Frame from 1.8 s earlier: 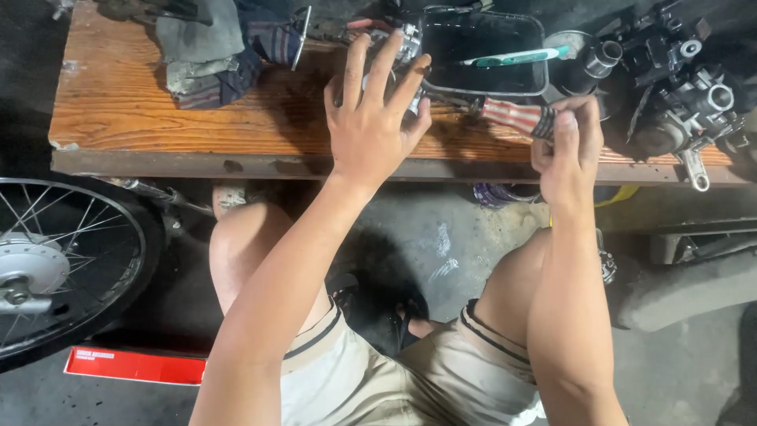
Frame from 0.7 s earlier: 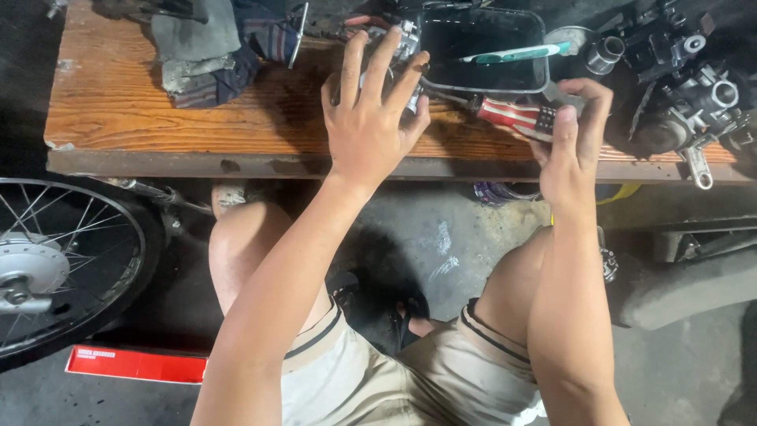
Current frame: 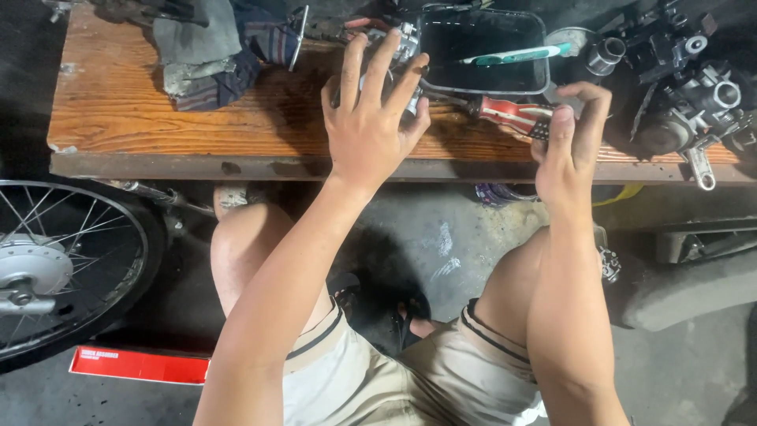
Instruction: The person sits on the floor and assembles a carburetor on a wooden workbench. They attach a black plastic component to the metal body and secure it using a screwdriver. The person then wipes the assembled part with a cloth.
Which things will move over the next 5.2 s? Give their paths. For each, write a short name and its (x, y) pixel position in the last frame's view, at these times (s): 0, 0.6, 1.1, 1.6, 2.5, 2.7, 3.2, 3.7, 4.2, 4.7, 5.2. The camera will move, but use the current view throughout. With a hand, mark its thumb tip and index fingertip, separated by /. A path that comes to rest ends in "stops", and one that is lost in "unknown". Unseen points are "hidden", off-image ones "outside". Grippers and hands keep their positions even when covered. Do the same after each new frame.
flag-patterned screwdriver: (504, 112) (501, 111) (499, 118) (499, 118) (487, 130) (483, 129) (485, 130) (477, 135) stops
metal carburetor body: (387, 72) (385, 73) (385, 74) (385, 74) (375, 86) (373, 86) (383, 77) (373, 81) stops
gray cloth: (198, 47) (198, 47) (198, 47) (198, 47) (198, 47) (198, 47) (198, 47) (198, 47) (125, 57) (421, 173) (448, 208)
left hand: (417, 92)/(424, 55) (418, 92)/(423, 57) (415, 93)/(423, 56) (416, 95)/(423, 55) (401, 144)/(366, 45) (370, 150)/(352, 44) (406, 132)/(361, 52) (250, 27)/outside (90, 67)/(47, 43) (413, 203)/(392, 203) (423, 127)/(334, 25)
right hand: (568, 109)/(562, 95) (551, 120)/(571, 90) (526, 139)/(533, 104) (530, 130)/(525, 113) (510, 158)/(524, 122) (504, 156)/(512, 122) (502, 156)/(511, 121) (502, 137)/(509, 102) (480, 127)/(487, 103) (430, 170)/(417, 159) (453, 178)/(464, 163)

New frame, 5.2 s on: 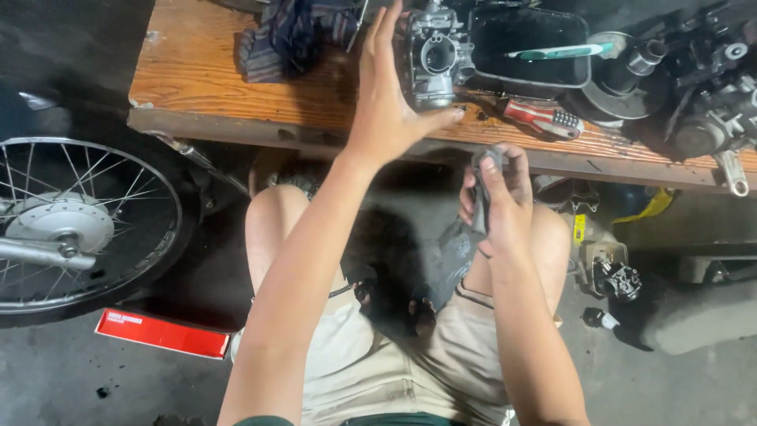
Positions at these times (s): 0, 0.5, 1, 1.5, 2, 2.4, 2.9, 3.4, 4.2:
metal carburetor body: (436, 58) (424, 65) (413, 81) (418, 82) (418, 83) (418, 85) (418, 81) (418, 84) (419, 75)
gray cloth: (479, 195) (456, 166) (458, 128) (449, 149) (461, 143) (461, 126) (468, 138) (461, 129) (456, 139)
left hand: (462, 116)/(395, 11) (439, 115)/(406, 43) (427, 132)/(401, 38) (433, 135)/(408, 40) (429, 141)/(405, 42) (432, 135)/(408, 43) (433, 136)/(406, 41) (435, 133)/(407, 42) (426, 141)/(406, 37)
right hand: (488, 163)/(500, 150) (466, 145)/(466, 132) (449, 107)/(458, 103) (452, 109)/(452, 100) (463, 120)/(469, 111) (452, 109)/(456, 104) (472, 112)/(477, 103) (451, 114)/(451, 103) (459, 97)/(474, 97)

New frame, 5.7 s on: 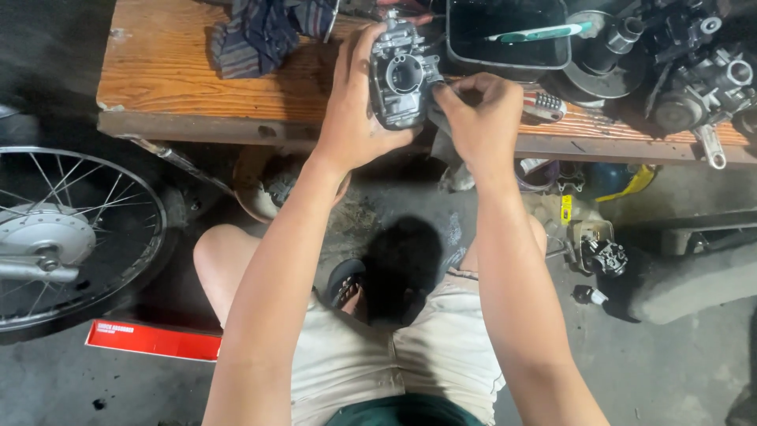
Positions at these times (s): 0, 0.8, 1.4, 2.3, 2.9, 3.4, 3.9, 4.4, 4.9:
gray cloth: (447, 128) (455, 111) (447, 124) (449, 145) (448, 164) (434, 161) (366, 135) (269, 60) (251, 51)
left hand: (412, 132)/(381, 30) (418, 132)/(381, 32) (421, 128)/(387, 31) (424, 133)/(394, 28) (414, 111)/(367, 23) (417, 108)/(358, 24) (353, 143)/(353, 121) (264, 64)/(251, 39) (348, 49)/(312, 7)
right hand: (443, 91)/(450, 95) (440, 98)/(455, 100) (436, 106)/(435, 95) (454, 120)/(444, 107) (463, 144)/(459, 125) (451, 142)/(449, 119) (382, 141)/(392, 134) (357, 172)/(352, 156) (409, 164)/(403, 149)

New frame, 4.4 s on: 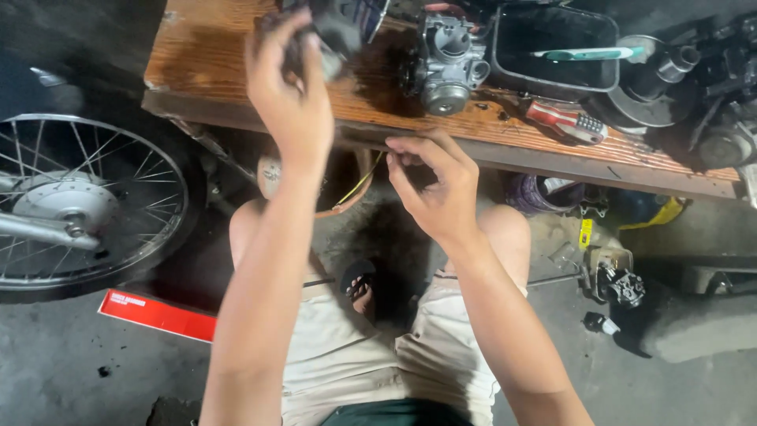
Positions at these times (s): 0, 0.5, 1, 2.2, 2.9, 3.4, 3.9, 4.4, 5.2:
gray cloth: (317, 41) (304, 25) stops
black plastic component with cable: hidden hidden hidden outside outside outside outside (543, 53) outside
left hand: (316, 43)/(308, 17) (397, 38)/outside (421, 58)/(407, 6) (426, 60)/(413, 10) (461, 104)/(433, 2) (460, 81)/outside outside/(481, 16) (492, 9)/(495, 13) outside
right hand: (394, 162)/(392, 145) (446, 160)/(442, 144) (525, 126)/(525, 106) outside (526, 3)/outside outside outside (600, 26)/(589, 28) (632, 1)/outside

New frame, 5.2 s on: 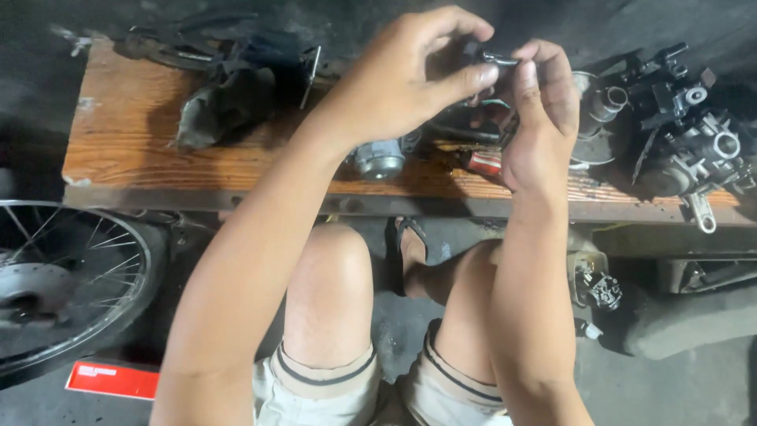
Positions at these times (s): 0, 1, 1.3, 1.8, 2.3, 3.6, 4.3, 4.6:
gray cloth: (225, 106) (225, 106) (225, 106) (225, 106) (192, 89) (230, 131) (220, 118) (197, 123)
black plastic component with cable: (473, 57) (453, 115) (461, 115) (442, 98) (344, 81) (283, 106) (266, 99) (304, 79)
dark blue striped cloth: (272, 59) (272, 59) (272, 59) (272, 59) (272, 59) hidden (301, 227) (286, 230)
left hand: (486, 79)/(487, 36) (407, 142)/(367, 69) (394, 131)/(390, 95) (271, 97)/(219, 48) (197, 121)/(174, 83) (236, 112)/(245, 95) (185, 91)/(221, 75) (197, 98)/(175, 51)
right hand: (526, 68)/(523, 59) (450, 143)/(472, 100) (475, 134)/(479, 102) (463, 116)/(459, 85) (376, 100)/(386, 68) (282, 119)/(296, 95) (285, 122)/(270, 91) (320, 106)/(319, 71)

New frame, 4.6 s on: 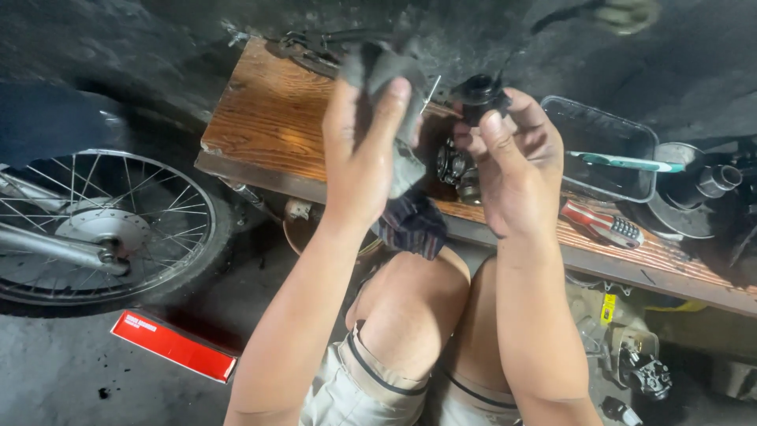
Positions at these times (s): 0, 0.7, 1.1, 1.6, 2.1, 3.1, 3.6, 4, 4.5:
metal carburetor body: (459, 169) (459, 169) (459, 169) (518, 134) (514, 150) (506, 147) (501, 129) (492, 123) (495, 109)
gray cloth: (393, 112) (400, 171) (382, 66) (366, 97) stops
black plastic component with cable: (483, 98) (512, 96) (570, 114) (594, 163) (535, 170) (532, 159) (522, 149) (519, 140) (516, 132)
dark blue striped cloth: (412, 225) (415, 232) (435, 97) (428, 78) stops
left hand: (402, 92)/(395, 50) (391, 217)/(388, 196) (396, 85)/(385, 51) (515, 175)/(484, 78) (502, 203)/(475, 88) (495, 190)/(482, 102) (484, 161)/(478, 94) (482, 160)/(475, 93) (484, 139)/(473, 74)
right hand: (489, 125)/(497, 95) (525, 113)/(529, 97) (585, 126)/(592, 119) (592, 178)/(619, 177) (531, 188)/(556, 181) (536, 178)/(546, 149) (524, 167)/(546, 134) (513, 162)/(533, 120) (509, 144)/(526, 114)

